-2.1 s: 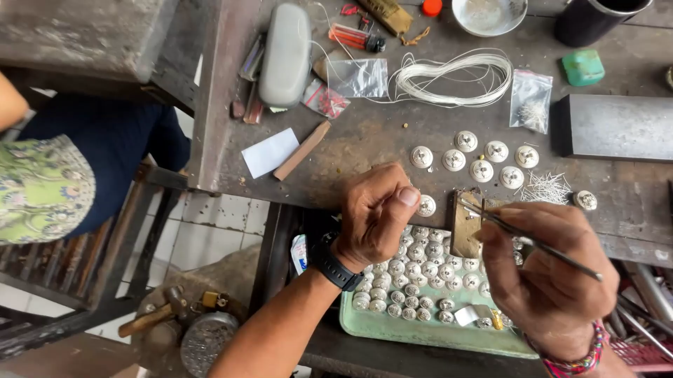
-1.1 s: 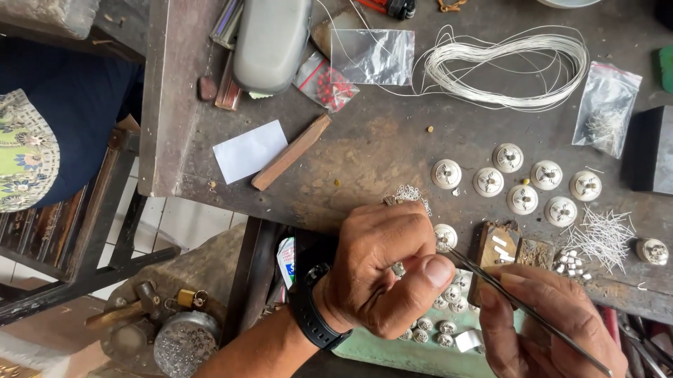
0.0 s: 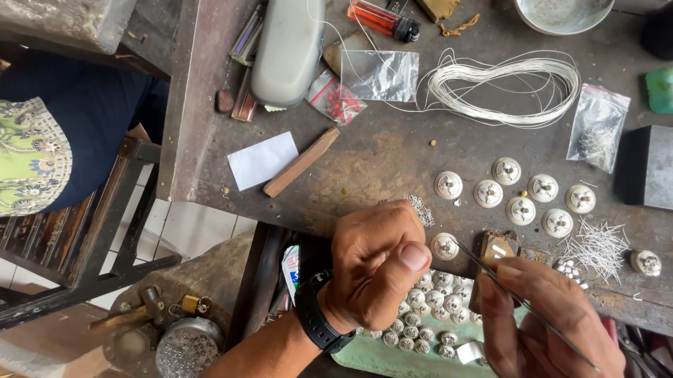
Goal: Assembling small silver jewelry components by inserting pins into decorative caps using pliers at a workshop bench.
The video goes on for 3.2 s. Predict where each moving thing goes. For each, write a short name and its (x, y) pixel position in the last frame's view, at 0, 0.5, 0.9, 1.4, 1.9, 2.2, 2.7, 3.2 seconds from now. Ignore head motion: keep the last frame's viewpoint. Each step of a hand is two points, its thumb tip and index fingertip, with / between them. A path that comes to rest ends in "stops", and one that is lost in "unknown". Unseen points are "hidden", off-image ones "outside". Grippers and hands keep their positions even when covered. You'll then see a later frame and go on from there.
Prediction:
dark metal tweezers: (524, 302) (524, 317) (512, 316) (515, 317) (521, 326) (510, 328) (506, 332) (510, 321)
left hand: (420, 247)/(405, 271) (421, 248)/(401, 272) (424, 249)/(401, 271) (426, 251)/(406, 273) (427, 251)/(405, 272) (426, 252)/(405, 271) (425, 253)/(406, 271) (399, 242)/(393, 272)
right hand: (487, 278)/(510, 269) (484, 298)/(507, 285) (476, 293)/(495, 282) (476, 291)/(496, 286) (473, 300)/(492, 290) (467, 296)/(482, 290) (462, 290)/(478, 291) (475, 285)/(488, 285)

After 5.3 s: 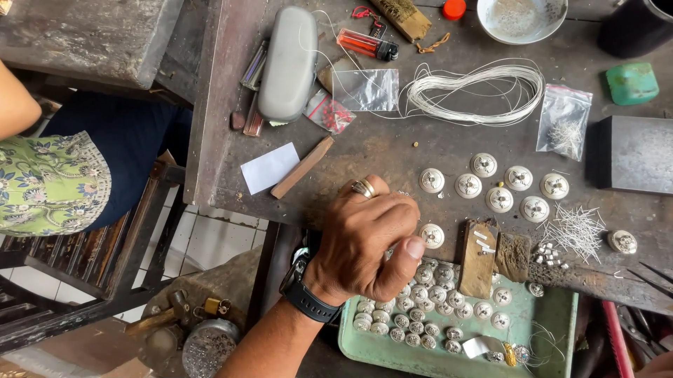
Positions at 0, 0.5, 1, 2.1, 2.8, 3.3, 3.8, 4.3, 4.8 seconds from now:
dark metal tweezers: (656, 280) outside outside outside outside stops
steel needle-nose pliers: hidden hidden hidden outside outside outside outside (645, 315) (651, 318)
left hand: (415, 244)/(399, 243) (431, 259)/(402, 260) (441, 254)/(419, 259) (458, 305)/(433, 290) (476, 314)/(439, 302) (448, 302)/(425, 291) (477, 299)/(439, 291) (468, 289)/(440, 297) (471, 292)/(444, 295)

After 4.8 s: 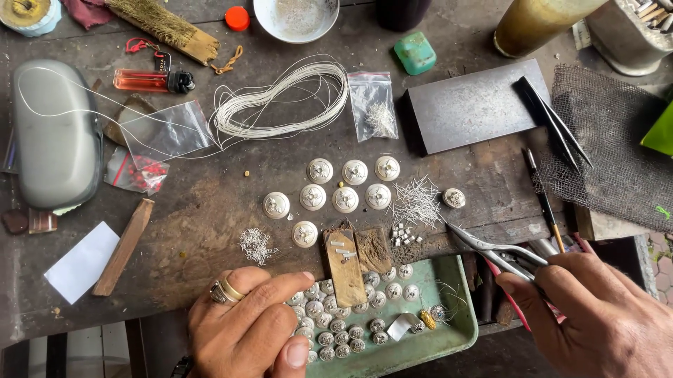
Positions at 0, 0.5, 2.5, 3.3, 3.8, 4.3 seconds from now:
steel needle-nose pliers: (490, 251) (438, 315) (353, 331) (355, 328) stops
small silver wire pin: hidden hidden (303, 315) (266, 339) (306, 312) (306, 318)
left hand: (290, 332)/(290, 332) (307, 344)/(319, 307) (256, 348)/(267, 336) (255, 344)/(265, 327) (257, 347)/(270, 328) (253, 354)/(265, 340)
right hand: (506, 273)/(543, 302) (472, 346)/(487, 337) (376, 347)/(374, 372) unknown

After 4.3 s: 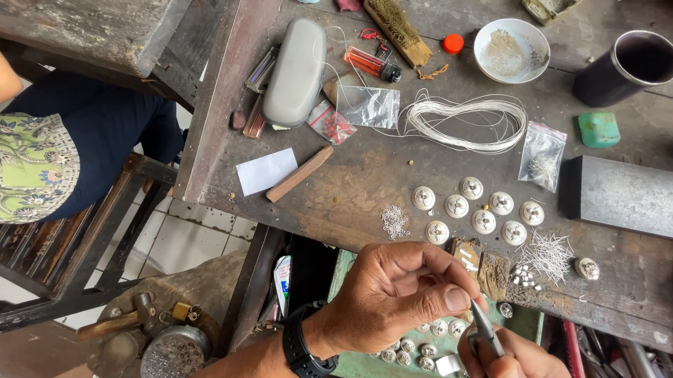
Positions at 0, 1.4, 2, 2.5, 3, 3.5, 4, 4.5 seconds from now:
right hand: (492, 349)/(485, 377) (503, 356)/outside (485, 342)/(488, 335) (492, 349)/(485, 360) (501, 357)/outside (488, 345)/(489, 337) (492, 344)/(482, 343) (512, 364)/(501, 369)

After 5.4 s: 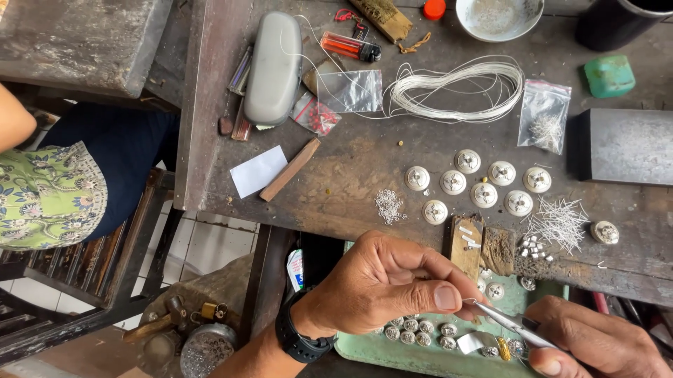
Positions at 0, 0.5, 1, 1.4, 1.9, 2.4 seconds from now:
steel needle-nose pliers: (516, 327) (498, 315) (493, 311) (488, 314) stops
small silver wire pin: (469, 301) (467, 285) (466, 281) (460, 281) stops
left hand: (456, 299)/(475, 297) (456, 291)/(466, 282) (447, 283)/(460, 278) stops
right hand: (532, 351)/(529, 354) (504, 318)/(501, 349) (491, 317)/(496, 364) (488, 322)/(492, 364) (489, 318)/(492, 367) (488, 319)/(487, 359)

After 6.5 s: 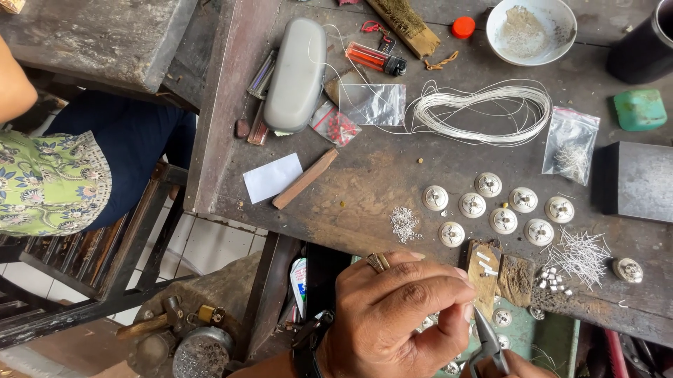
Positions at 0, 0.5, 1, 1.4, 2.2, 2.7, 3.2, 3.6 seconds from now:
steel needle-nose pliers: hidden hidden (481, 341) (491, 333) (485, 328) (484, 329) (487, 329) (490, 331)
small silver wire pin: (473, 306) (473, 313) (459, 308) (470, 298) (462, 293) (461, 295) (464, 296) (467, 295)
left hand: (464, 295)/(468, 287) (464, 302)/(472, 295) (451, 287)/(461, 304) (458, 288)/(471, 297) (451, 281)/(462, 294) (454, 279)/(464, 296) (452, 288)/(463, 297) (454, 291)/(463, 298)

